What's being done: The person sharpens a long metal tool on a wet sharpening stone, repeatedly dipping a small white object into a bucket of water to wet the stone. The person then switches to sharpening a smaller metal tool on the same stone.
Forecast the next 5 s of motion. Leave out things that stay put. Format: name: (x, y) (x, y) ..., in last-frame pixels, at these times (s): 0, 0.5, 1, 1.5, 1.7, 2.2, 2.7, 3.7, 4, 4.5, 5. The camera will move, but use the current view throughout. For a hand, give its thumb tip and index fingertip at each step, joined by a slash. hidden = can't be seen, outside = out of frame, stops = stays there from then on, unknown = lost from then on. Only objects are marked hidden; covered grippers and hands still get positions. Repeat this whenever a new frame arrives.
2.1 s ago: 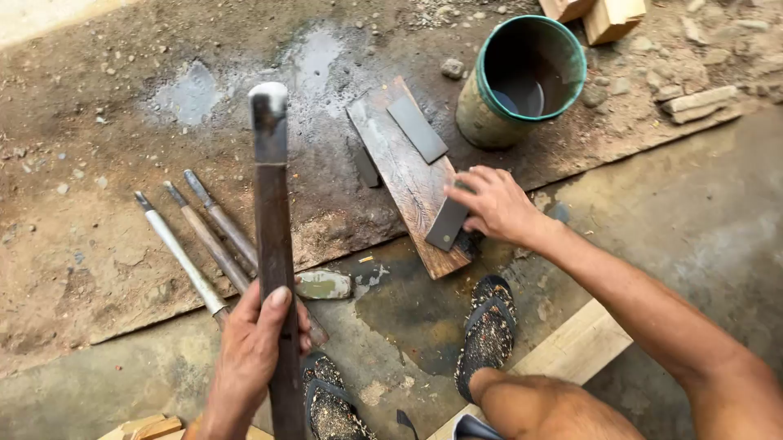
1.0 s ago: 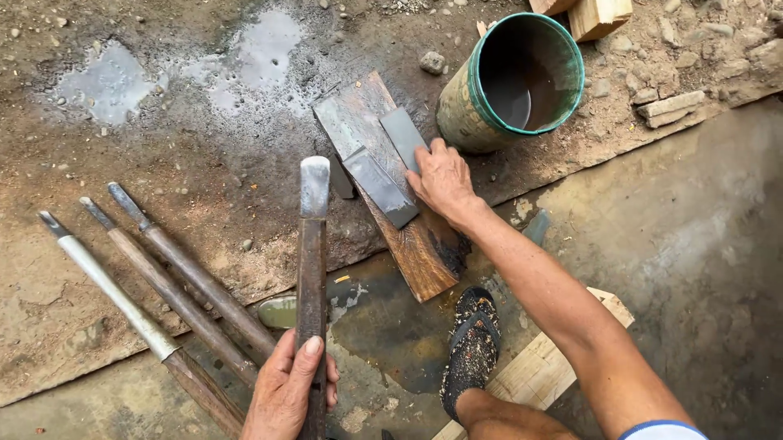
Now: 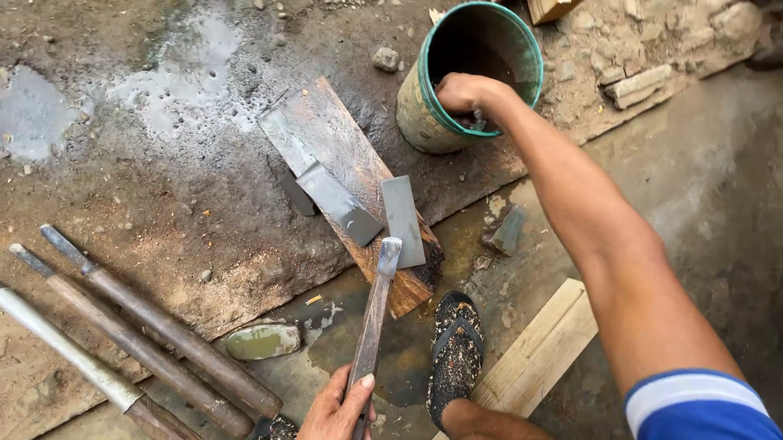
long chisel with dark wooden handle and rounded tip: (368, 342) (386, 354) (428, 315) (520, 292) (506, 314) (543, 328) (537, 337) (536, 347) (547, 351) (553, 352) (558, 352)
thin flat grey-green sharpening stone: (403, 220) (403, 220) (403, 220) (398, 252) (393, 260) (398, 258) (406, 319) (410, 326) (410, 332) stops
left hand: (370, 374)/(371, 365) (394, 365)/(389, 342) (446, 359)/(409, 307) (412, 303)/(381, 276) (421, 303)/(380, 282) (407, 313)/(373, 279) (413, 363)/(396, 326) (420, 370)/(392, 337) stops
right hand: (438, 105)/(446, 120) (400, 227)/(398, 233) (448, 220)/(440, 198) (554, 143)/(511, 158) (495, 183)/(470, 190) (448, 290)/(444, 267) (448, 309)/(435, 291) (447, 352)/(435, 329) (443, 338)/(435, 316) (445, 340)/(438, 316) (445, 345)/(438, 321)

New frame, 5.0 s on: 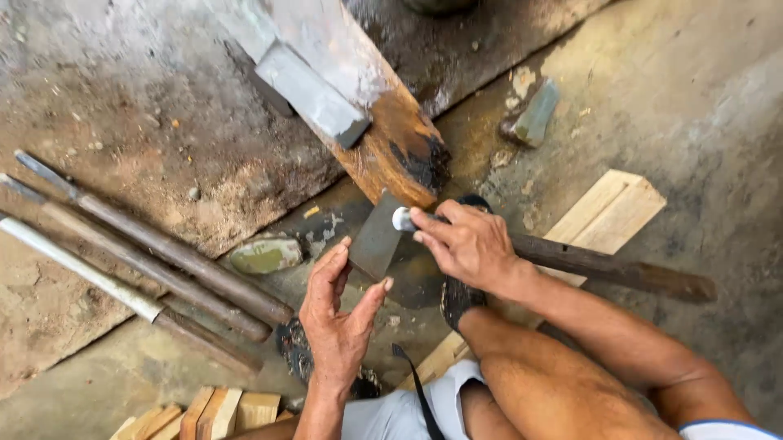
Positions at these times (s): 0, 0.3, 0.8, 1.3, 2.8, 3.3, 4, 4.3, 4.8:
long chisel with dark wooden handle and rounded tip: (554, 254) (558, 249) (502, 260) (537, 264) (511, 268) (532, 270) (544, 263) (540, 259) (510, 264)
right hand: (417, 248)/(408, 222) (422, 228)/(417, 203) (433, 218)/(434, 235) (422, 257)/(407, 241) (436, 210)/(437, 228) (425, 253)/(412, 243) (428, 231)/(421, 218) (430, 232)/(423, 218) (436, 213)/(429, 231)

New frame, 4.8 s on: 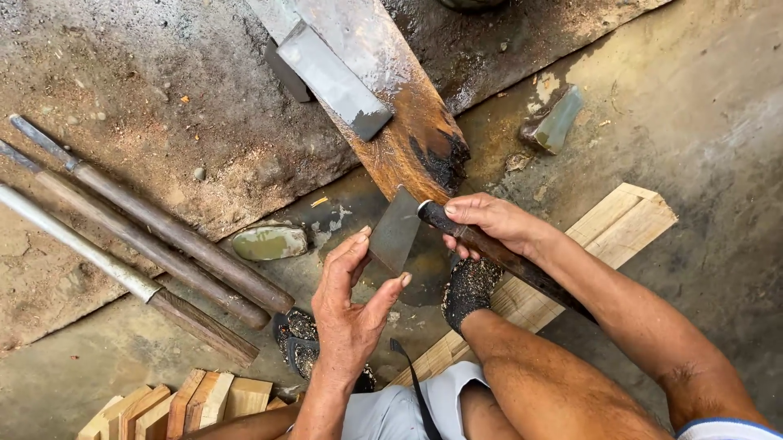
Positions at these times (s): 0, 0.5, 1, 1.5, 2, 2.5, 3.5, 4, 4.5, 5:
long chisel with dark wooden handle and rounded tip: (517, 266) (539, 273) (540, 275) (525, 275) (515, 268) (551, 268) (515, 282) (520, 282) (537, 280) (540, 262)
right hand: (447, 211)/(438, 229) (437, 253)/(422, 243) (436, 259)/(422, 242) (445, 228)/(436, 218) (448, 216)/(447, 234) (444, 232)/(432, 225) (447, 212)/(436, 217) (448, 217)/(441, 233) (436, 268)/(422, 243) (442, 235)/(428, 207)

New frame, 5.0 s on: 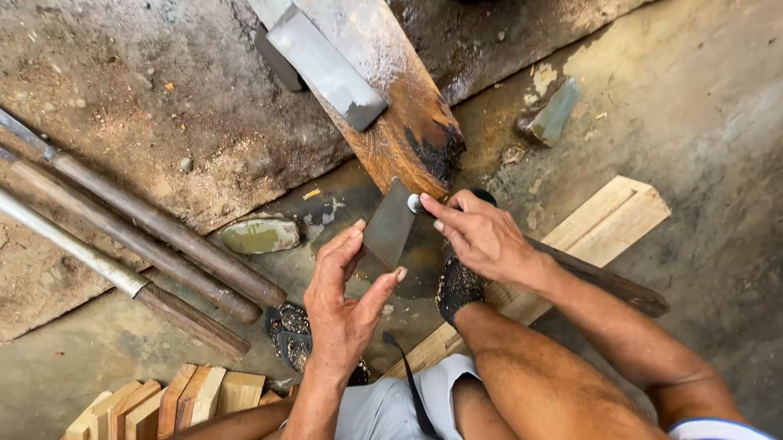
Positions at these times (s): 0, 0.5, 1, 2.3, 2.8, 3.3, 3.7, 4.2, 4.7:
long chisel with dark wooden handle and rounded tip: (540, 253) (529, 287) (560, 277) (530, 298) (537, 286) (550, 277) (550, 273) (515, 286) (510, 269)
right hand: (441, 226)/(427, 197) (451, 207)/(425, 202) (440, 252)/(418, 220) (451, 211)/(426, 211) (436, 264)/(414, 230) (434, 231)/(416, 200) (431, 239)/(408, 208) (446, 216)/(419, 209) (442, 229)/(416, 216)

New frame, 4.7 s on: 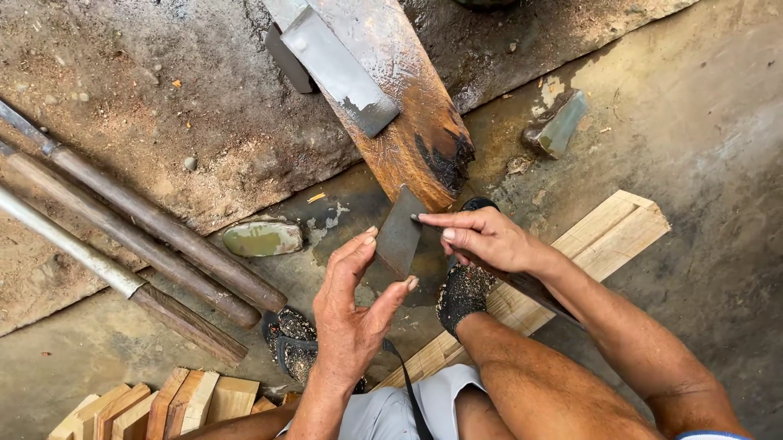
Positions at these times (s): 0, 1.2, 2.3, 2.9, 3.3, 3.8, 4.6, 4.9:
long chisel with dark wooden handle and rounded tip: (514, 276) (564, 271) (548, 291) (543, 282) (562, 264) (567, 271) (520, 259) (556, 258)
right hand: (447, 235)/(421, 222) (438, 221)/(419, 191) (447, 239)/(425, 210) (445, 258)/(420, 236) (447, 241)/(429, 217) (443, 254)/(416, 230) (458, 210)/(440, 219) (451, 241)/(427, 226)

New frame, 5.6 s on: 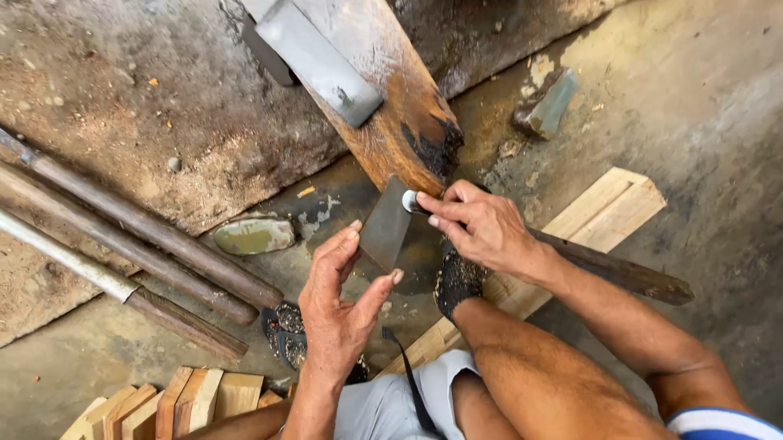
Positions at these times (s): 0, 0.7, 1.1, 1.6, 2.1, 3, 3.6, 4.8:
long chisel with dark wooden handle and rounded tip: (548, 244) (560, 268) (521, 270) (523, 278) outside (348, 338) (324, 342) (373, 422)
thin flat grey-green sharpening stone: (385, 224) (388, 225) (382, 213) (403, 181) (401, 270) stops
left hand: (394, 277)/(358, 238) (397, 278)/(361, 239) (380, 277)/(332, 240) (396, 249)/(351, 205) (463, 439)/(400, 356) outside/(372, 371) (381, 421)/(355, 356) (410, 396)/(390, 365)
right hand: (436, 230)/(420, 206) (430, 235)/(414, 206) (470, 221)/(450, 205) (488, 213)/(460, 211) unknown

